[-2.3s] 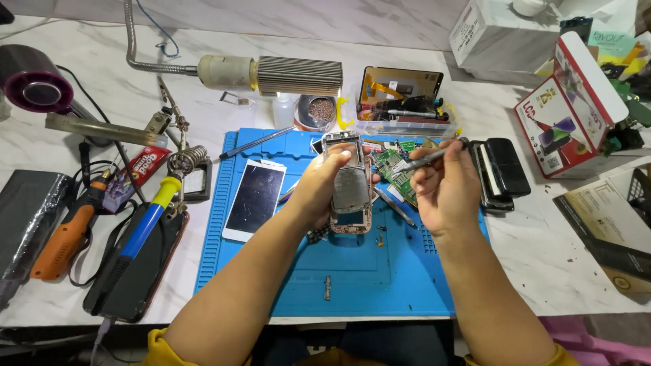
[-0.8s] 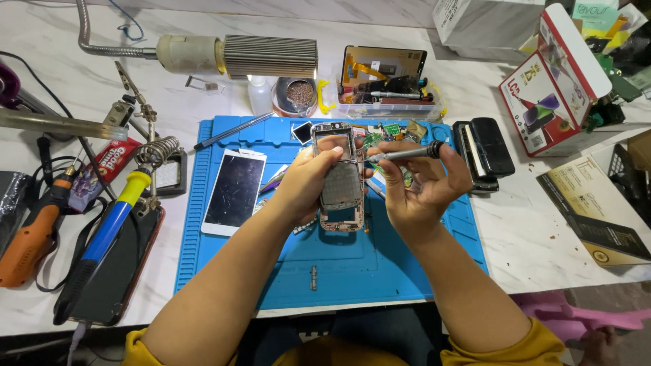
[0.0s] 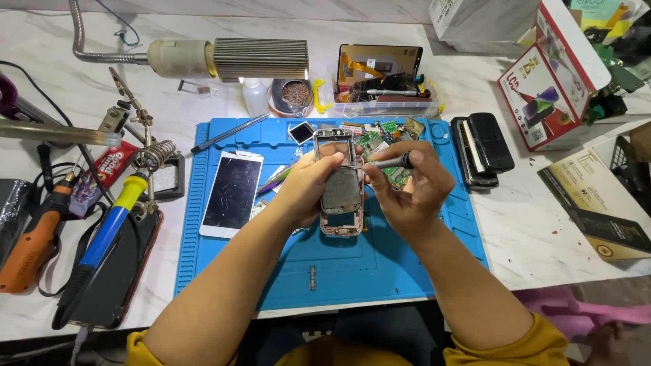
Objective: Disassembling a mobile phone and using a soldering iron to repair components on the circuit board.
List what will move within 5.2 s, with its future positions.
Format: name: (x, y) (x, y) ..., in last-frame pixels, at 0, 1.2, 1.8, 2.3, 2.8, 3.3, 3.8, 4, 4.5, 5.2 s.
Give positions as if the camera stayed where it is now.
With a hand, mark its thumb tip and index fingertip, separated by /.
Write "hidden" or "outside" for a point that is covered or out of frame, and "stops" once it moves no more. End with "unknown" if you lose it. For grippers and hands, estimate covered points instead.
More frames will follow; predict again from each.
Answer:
red and silver keypad phone housing: (339, 183) (340, 183) (337, 179) (318, 151) (309, 151) (314, 151) (341, 172) (341, 172) (345, 173) (351, 179)
silver precision screwdriver: (390, 163) (387, 165) (389, 156) (341, 227) (344, 241) (350, 216) (419, 135) (416, 133) (410, 144) (396, 149)
left hand: (346, 152)/(358, 154) (344, 151)/(357, 151) (342, 152)/(356, 149) (325, 144)/(332, 144) (318, 132)/(321, 117) (310, 134)/(315, 113) (336, 147)/(348, 131) (339, 148)/(351, 131) (339, 147)/(350, 131) (348, 155)/(357, 143)
right hand: (374, 166)/(415, 148) (371, 171)/(414, 151) (385, 158)/(416, 142) (339, 161)/(327, 164) (345, 219)/(338, 209) (350, 199)/(338, 199) (385, 144)/(426, 107) (383, 141)/(468, 103) (379, 154)/(464, 126) (377, 159)/(424, 127)

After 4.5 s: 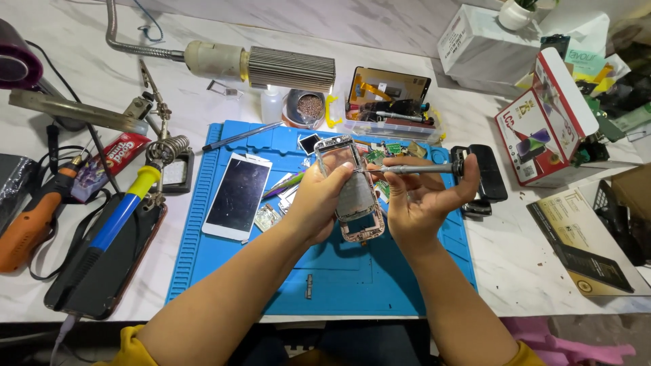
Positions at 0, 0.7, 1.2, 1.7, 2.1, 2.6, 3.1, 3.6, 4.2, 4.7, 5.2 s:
red and silver keypad phone housing: (351, 189) (355, 196) (354, 193) (353, 195) (350, 191) (350, 189) (350, 192) (347, 187) (319, 159) (332, 160) (331, 167)
silver precision screwdriver: (419, 169) (409, 171) (408, 167) (417, 173) (410, 163) (424, 165) (410, 159) (432, 159) (359, 201) (359, 211) (359, 211)
left hand: (349, 164)/(360, 150) (355, 173)/(364, 162) (354, 171)/(363, 159) (357, 170)/(363, 160) (350, 170)/(356, 160) (354, 165)/(365, 153) (361, 172)/(369, 163) (352, 165)/(362, 157) (319, 144)/(324, 121) (317, 137)/(333, 118) (318, 141)/(336, 131)
right hand: (388, 174)/(471, 157) (387, 179)/(437, 154) (389, 175)/(428, 154) (388, 175)/(440, 159) (382, 174)/(440, 150) (402, 169)/(466, 151) (381, 166)/(405, 144) (401, 162)/(431, 145) (350, 202)/(350, 171) (379, 166)/(354, 165) (392, 162)/(365, 162)

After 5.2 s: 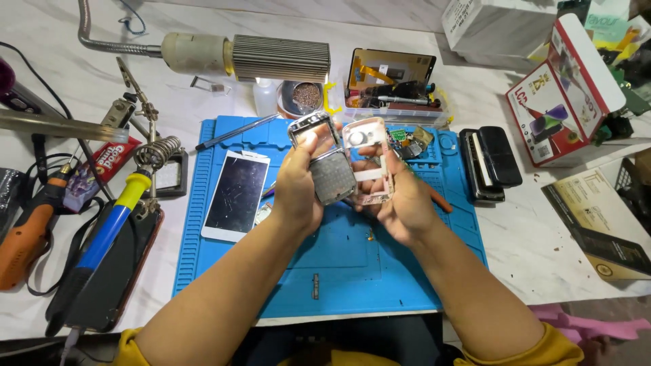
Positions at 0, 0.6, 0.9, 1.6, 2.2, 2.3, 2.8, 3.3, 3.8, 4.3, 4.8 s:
red and silver keypad phone housing: (330, 163) (335, 159) (355, 157) (357, 150) (360, 158) (372, 162) (386, 170) (391, 172) (376, 148) (381, 158) (370, 164)
left hand: (313, 136)/(333, 123) (309, 129)/(342, 117) (329, 137)/(346, 113) (364, 181)/(351, 118) (355, 155)/(347, 125) (358, 153)/(356, 122) (373, 171)/(373, 157) (379, 173)/(380, 155) (343, 141)/(340, 124) (348, 150)/(350, 132) (326, 138)/(330, 173)
right hand: (395, 153)/(365, 155) (356, 180)/(382, 134) (344, 184)/(371, 133) (355, 187)/(366, 132) (370, 173)/(364, 155) (388, 167)/(371, 155) (393, 170)/(386, 154) (397, 167)/(393, 157) (405, 156)/(418, 133) (418, 161)/(414, 146) (410, 144)/(391, 166)

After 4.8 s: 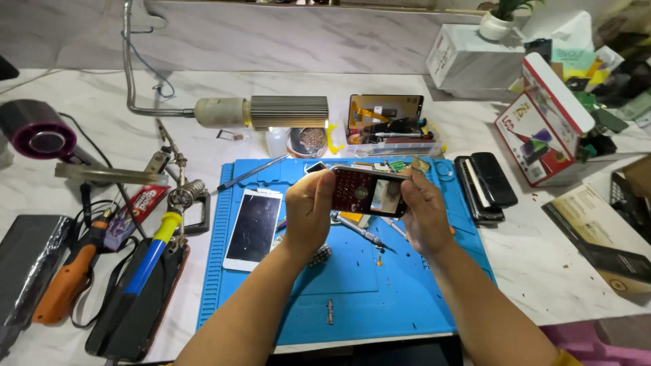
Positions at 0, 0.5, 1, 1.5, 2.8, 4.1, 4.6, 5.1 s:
red and silver keypad phone housing: (369, 192) (370, 204) (369, 199) (369, 215) (377, 204) (305, 179) (299, 194) (294, 195)
small grey LCD module with white back: hidden hidden hidden hidden hidden hidden (322, 245) (335, 234)
left hand: (330, 173)/(336, 203) (333, 174)/(331, 208) (326, 171)/(326, 207) (336, 183)/(339, 221) (383, 231)/(375, 171) (292, 151)/(300, 156) (273, 155)/(299, 157) (276, 153)/(313, 159)
right hand: (403, 173)/(388, 194) (364, 223)/(366, 232) (392, 204)/(394, 224) (407, 202)/(407, 234) (373, 209)/(384, 173) (320, 253)/(313, 233) (319, 256)/(316, 236) (341, 230)/(330, 222)

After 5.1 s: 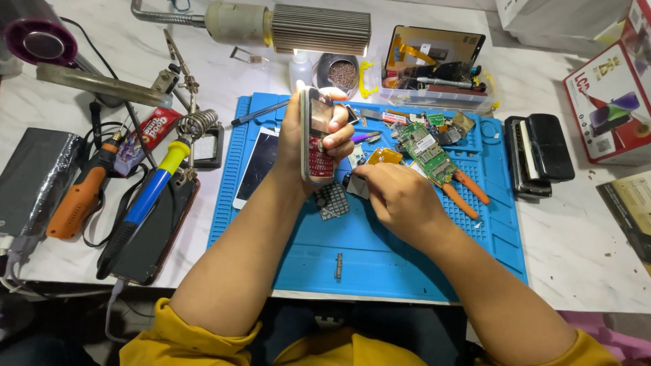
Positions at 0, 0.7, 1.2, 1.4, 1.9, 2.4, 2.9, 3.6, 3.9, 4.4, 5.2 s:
red and silver keypad phone housing: (317, 136) (315, 135) (311, 134) (313, 134) (321, 137) (330, 138) (351, 141) (354, 151) (320, 120) (317, 119) (346, 138)
silver precision screwdriver: hidden (381, 183) (381, 183) (381, 183) (381, 183) (381, 183) (381, 183) (381, 183) (381, 183) (396, 205) (395, 185)
small grey LCD module with white back: (358, 186) (371, 151) (363, 176) (350, 191) (352, 198) stops
black LCD screen with orange back: (384, 159) (384, 159) (384, 159) (384, 159) (383, 160) (398, 146) (415, 151) (403, 147) (355, 97) (348, 94) (383, 131)
left hand: (301, 83)/(344, 95) (288, 80)/(335, 90) (282, 80)/(332, 86) (283, 80)/(333, 86) (302, 81)/(343, 91) (320, 87)/(352, 97) (358, 98)/(358, 106) (387, 142)/(384, 108) (345, 97)/(327, 71) (335, 94)/(317, 73) (375, 131)/(368, 100)
right hand: (366, 182)/(355, 172) (387, 155)/(382, 156) (370, 172)/(367, 174) (357, 200)/(359, 193) (399, 169)/(387, 152) (409, 143)/(403, 146) (415, 143)/(422, 134) (412, 148)/(420, 133) (381, 170)/(384, 159) (400, 175)/(390, 164) (402, 145)/(404, 150)

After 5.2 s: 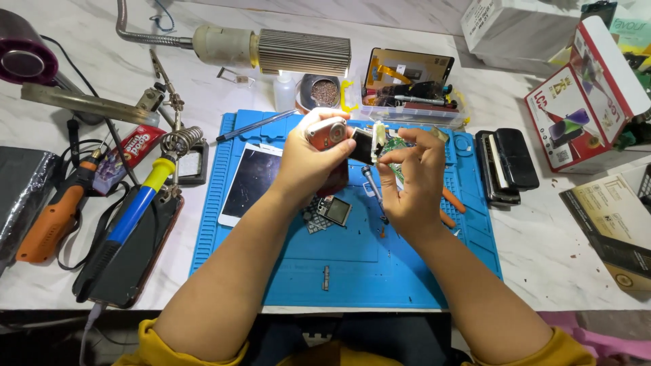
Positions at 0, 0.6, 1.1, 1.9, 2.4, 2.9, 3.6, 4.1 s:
red and silver keypad phone housing: (330, 153) (325, 153) (304, 139) (370, 148) (368, 158) (326, 127) (333, 132) (337, 135)
silver precision screwdriver: (374, 190) (374, 190) (374, 190) (374, 190) (374, 190) (373, 180) (431, 169) (447, 160)
black LCD screen with orange back: (364, 145) (403, 125) (400, 141) hidden hidden hidden hidden hidden
left hand: (356, 145)/(350, 116) (342, 121)/(337, 109) (259, 97)/(297, 93) (329, 119)/(350, 113) (336, 120)/(353, 124) (282, 99)/(301, 103) (298, 104)/(313, 104) (304, 104)/(322, 106)
right hand: (383, 158)/(384, 163) (400, 139)/(410, 135) (396, 152)/(397, 142) (381, 161)/(381, 152) (404, 151)/(376, 163) (371, 186)/(381, 177) (437, 181)/(441, 181) (439, 163)/(448, 150)

